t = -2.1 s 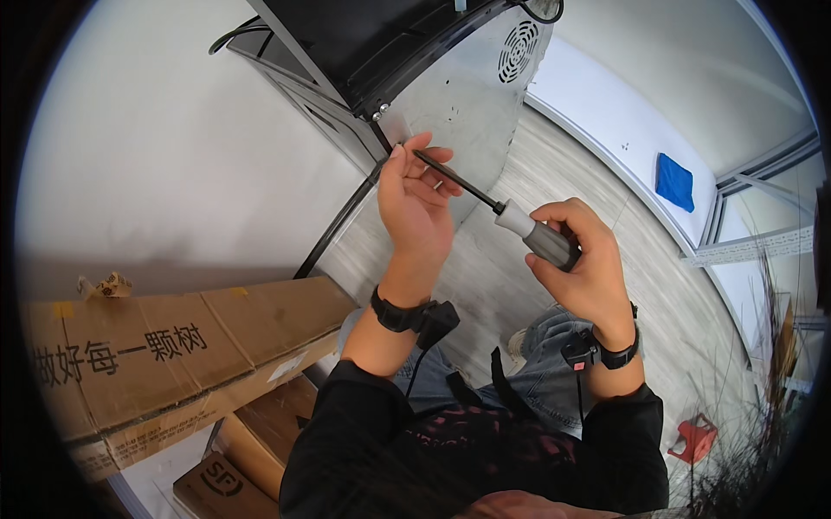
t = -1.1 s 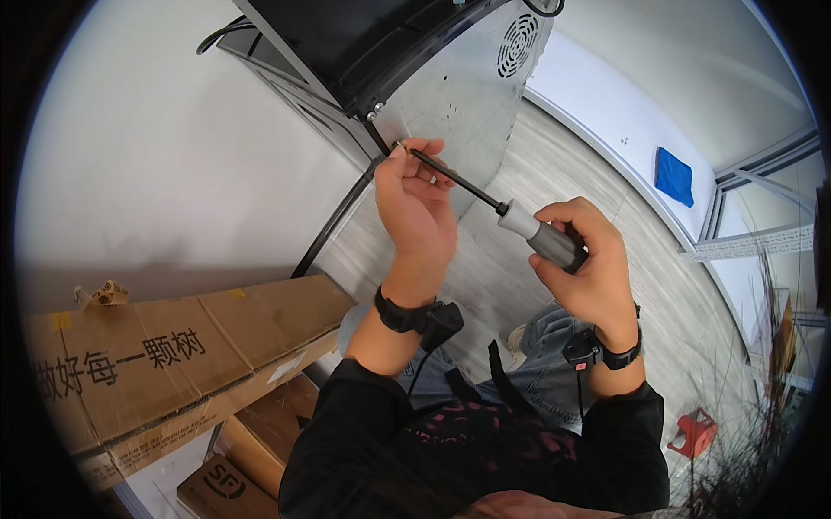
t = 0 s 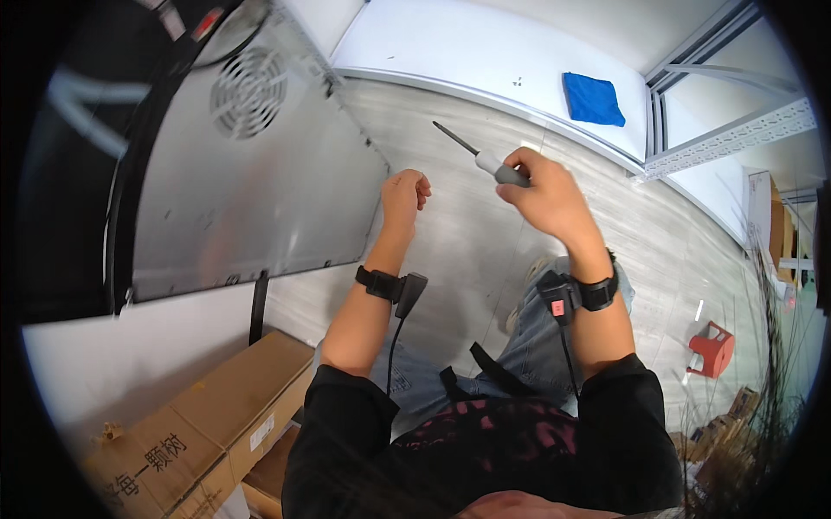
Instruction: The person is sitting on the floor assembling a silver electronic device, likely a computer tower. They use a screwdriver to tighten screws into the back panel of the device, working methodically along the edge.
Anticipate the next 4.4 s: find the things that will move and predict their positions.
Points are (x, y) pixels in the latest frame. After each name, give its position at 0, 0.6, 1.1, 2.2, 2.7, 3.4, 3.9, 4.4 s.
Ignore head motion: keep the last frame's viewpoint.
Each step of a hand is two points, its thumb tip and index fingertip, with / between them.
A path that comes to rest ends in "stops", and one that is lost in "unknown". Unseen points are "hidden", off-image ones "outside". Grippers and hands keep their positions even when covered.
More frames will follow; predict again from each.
gray-handled screwdriver: (487, 162) (544, 102) (584, 116) (389, 232) (312, 300) (300, 297) (292, 298) (290, 305)
left hand: (417, 173)/(424, 186) (506, 108)/(504, 115) (513, 104)/(508, 107) (343, 248)/(338, 250) (263, 280)/(278, 263) (245, 280)/(259, 269) (237, 275)/(264, 274) (237, 276)/(268, 287)
right hand: (505, 189)/(513, 174) (548, 117)/(552, 116) (587, 130)/(592, 127) (423, 245)/(411, 224) (352, 324)/(337, 294) (336, 324)/(321, 300) (330, 322)/(309, 305) (337, 333)/(309, 316)

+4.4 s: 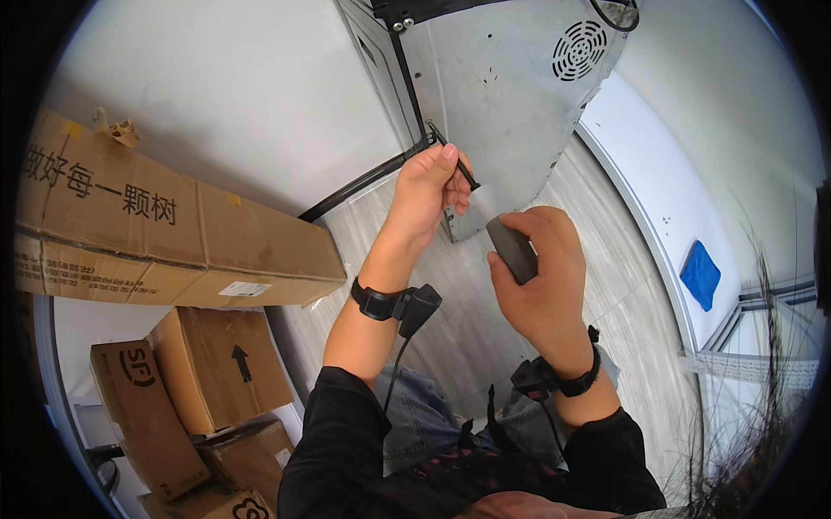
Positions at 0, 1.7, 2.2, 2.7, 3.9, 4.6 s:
gray-handled screwdriver: (483, 201) (483, 201) (483, 198) (487, 197) (478, 212) (472, 215)
left hand: (451, 139)/(466, 173) (476, 171)/(488, 182) (471, 170)/(483, 180) (476, 170)/(487, 178) (487, 195)/(483, 199) (484, 197)/(483, 196)
right hand: (500, 258)/(509, 221) (488, 254)/(511, 238) (503, 253)/(520, 238) (502, 258)/(524, 228) (484, 259)/(499, 226) (479, 262)/(492, 218)

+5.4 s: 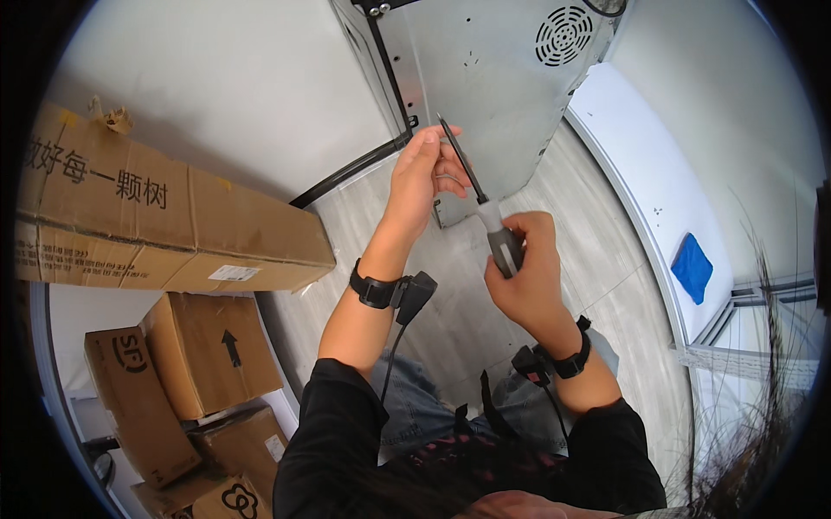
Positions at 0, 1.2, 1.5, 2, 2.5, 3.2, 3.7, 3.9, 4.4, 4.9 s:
gray-handled screwdriver: (490, 214) (653, 245) (666, 292) (663, 319) (641, 237) (486, 219) (455, 210) (460, 210) (464, 205) (464, 201)
small metal screw: (439, 115) hidden hidden (649, 213) hidden hidden hidden hidden hidden hidden
left hand: (430, 129)/(464, 139) (642, 198)/(637, 208) (655, 217)/(648, 221) (648, 219)/(644, 219) (620, 189)/(621, 195) (438, 171)/(458, 180) (417, 154)/(436, 150) (421, 151)/(438, 145) (425, 147)/(441, 145) (435, 159)/(447, 166)
right hand: (500, 257)/(508, 221) (646, 272)/(658, 257) (656, 315)/(670, 303) (655, 341)/(670, 329) (630, 257)/(640, 243) (497, 261)/(505, 230) (469, 252)/(473, 220) (471, 253)/(476, 221) (475, 246)/(480, 215) (477, 241)/(481, 210)

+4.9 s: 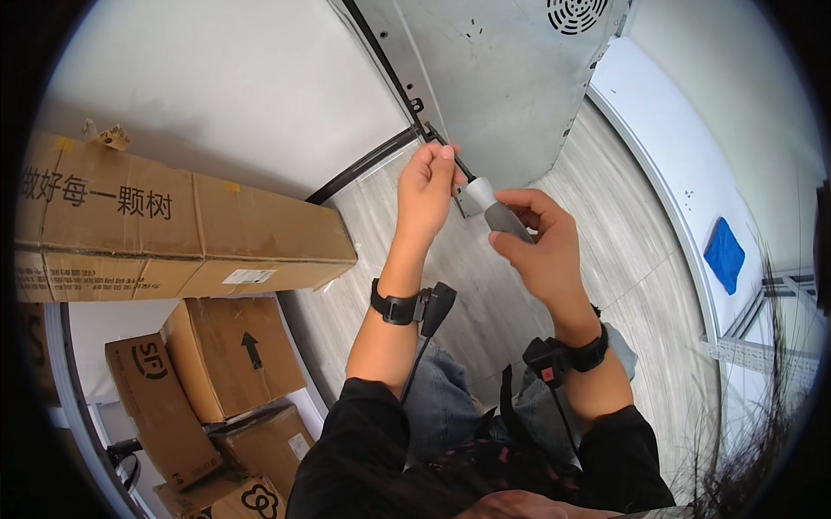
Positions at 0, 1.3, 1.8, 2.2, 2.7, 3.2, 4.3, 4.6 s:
left hand: (447, 146)/(460, 152) (477, 163)/(479, 179) (481, 168)/(492, 186) (482, 166)/(494, 183) (480, 169)/(489, 178) (486, 171)/(496, 182) (493, 186)/(492, 195) (488, 179)/(488, 190)

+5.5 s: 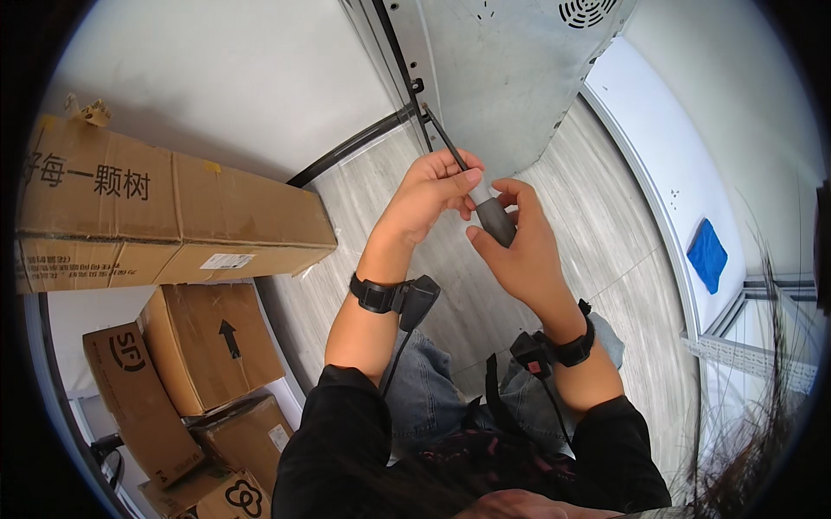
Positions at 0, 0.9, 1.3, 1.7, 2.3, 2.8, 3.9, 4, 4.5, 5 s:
gray-handled screwdriver: (476, 188) (476, 191) (473, 190) (474, 191) (474, 191) (483, 190) (504, 191) (523, 196) (645, 205) (682, 213)
left hand: (479, 170)/(481, 166) (481, 177)/(485, 172) (477, 173)/(480, 167) (470, 181)/(477, 173) (472, 158)/(482, 164) (419, 112)/(444, 111) (449, 124)/(445, 145) (468, 130)/(470, 148) (620, 176)/(614, 185) (653, 194)/(646, 201)
right hand: (484, 229)/(497, 190) (486, 235)/(491, 194) (483, 234)/(492, 192) (482, 232)/(496, 191) (490, 230)/(497, 197) (500, 229)/(507, 198) (523, 229)/(527, 201) (541, 234)/(545, 207) (646, 234)/(653, 220) (677, 235)/(684, 229)

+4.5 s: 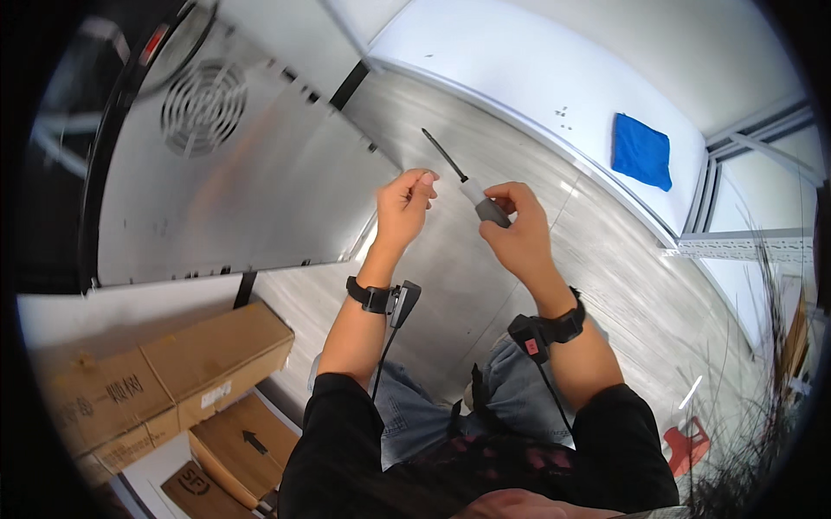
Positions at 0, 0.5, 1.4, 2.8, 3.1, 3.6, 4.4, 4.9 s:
gray-handled screwdriver: (471, 188) (555, 145) (569, 174) (313, 291) stops
left hand: (431, 174)/(437, 182) (528, 134)/(526, 145) (522, 148)/(511, 152) (278, 264)/(284, 252) (279, 262)/(284, 250) (277, 263)/(287, 257) (297, 268)/(309, 275) (307, 275)/(315, 270)
right hand: (489, 221)/(492, 197) (559, 175)/(569, 160) (569, 202)/(577, 186) (334, 317)/(321, 297) (335, 314)/(322, 294) (331, 316)/(327, 292) (335, 313)/(326, 286) (341, 316)/(335, 284)

